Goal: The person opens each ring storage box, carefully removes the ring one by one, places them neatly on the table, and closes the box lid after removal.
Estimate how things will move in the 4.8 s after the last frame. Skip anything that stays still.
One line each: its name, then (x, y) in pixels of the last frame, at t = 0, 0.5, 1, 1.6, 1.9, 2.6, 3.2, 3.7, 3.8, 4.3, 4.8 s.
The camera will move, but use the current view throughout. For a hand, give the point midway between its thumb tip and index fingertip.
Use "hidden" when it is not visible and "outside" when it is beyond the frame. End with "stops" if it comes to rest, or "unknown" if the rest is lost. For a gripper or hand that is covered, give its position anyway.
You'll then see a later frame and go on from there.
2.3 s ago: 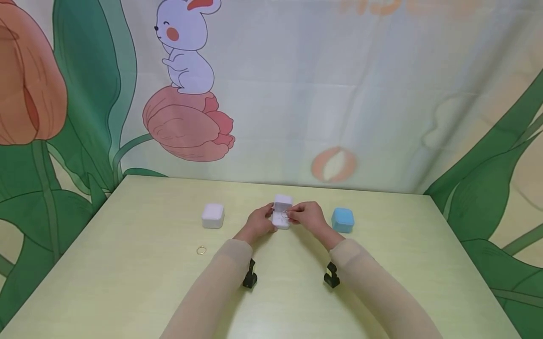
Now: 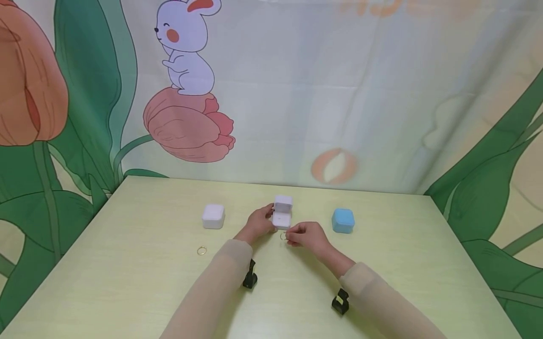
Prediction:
silver ring: (283, 236) (283, 241) (283, 245) (283, 250) (281, 251) stops
right hand: (280, 228) (279, 232) (278, 235) (277, 239) stops

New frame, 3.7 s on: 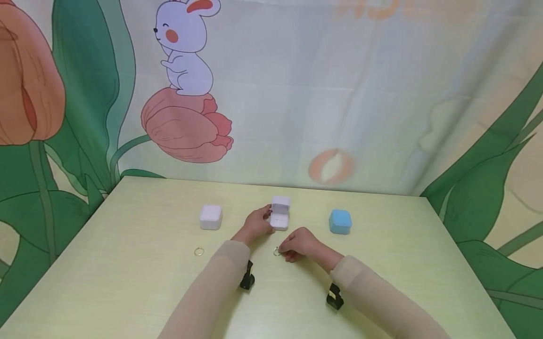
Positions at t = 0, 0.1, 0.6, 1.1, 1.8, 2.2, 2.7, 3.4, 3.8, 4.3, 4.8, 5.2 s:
right hand: (273, 242) (273, 242) (273, 242) (272, 242) (272, 241) (271, 241) (274, 237) (278, 228) (278, 223) (280, 214) (282, 202) (285, 191)

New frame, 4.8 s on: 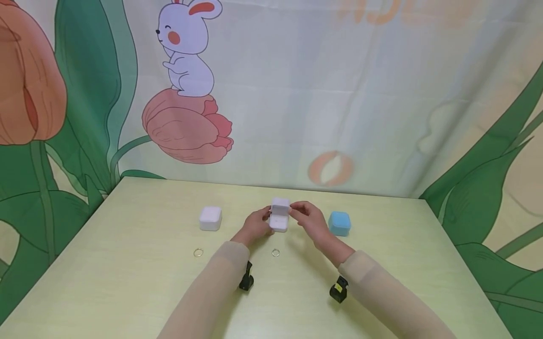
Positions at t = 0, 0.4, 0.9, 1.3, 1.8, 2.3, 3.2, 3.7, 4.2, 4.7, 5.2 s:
right hand: (282, 203) (285, 192) (286, 190) (285, 192) (281, 196) (279, 199) (279, 200) (279, 202) (279, 203) stops

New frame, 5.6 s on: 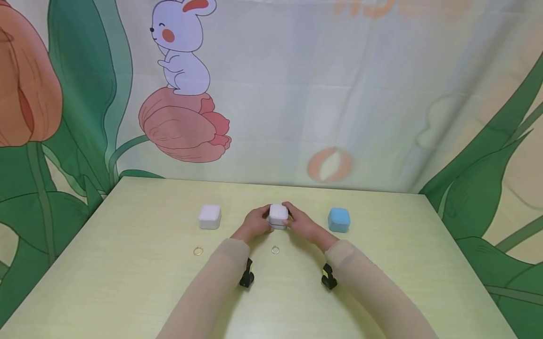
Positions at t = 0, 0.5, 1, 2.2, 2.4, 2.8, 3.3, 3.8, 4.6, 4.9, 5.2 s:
left hand: (266, 212) (267, 212) (266, 212) (259, 201) (257, 203) (258, 209) (265, 213) (275, 216) (293, 220) (297, 219) (303, 220)
right hand: (275, 208) (275, 209) (277, 207) (288, 211) (289, 211) (292, 210) (302, 211) (312, 214) (329, 209) stops

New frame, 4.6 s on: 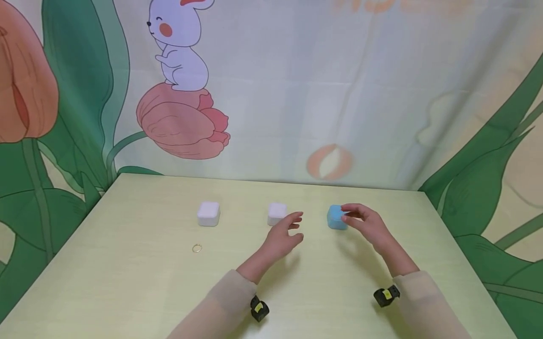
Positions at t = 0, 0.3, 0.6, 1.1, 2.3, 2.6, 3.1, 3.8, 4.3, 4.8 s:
left hand: (293, 218) (296, 217) (303, 218) (311, 216) (315, 215) (315, 215) stops

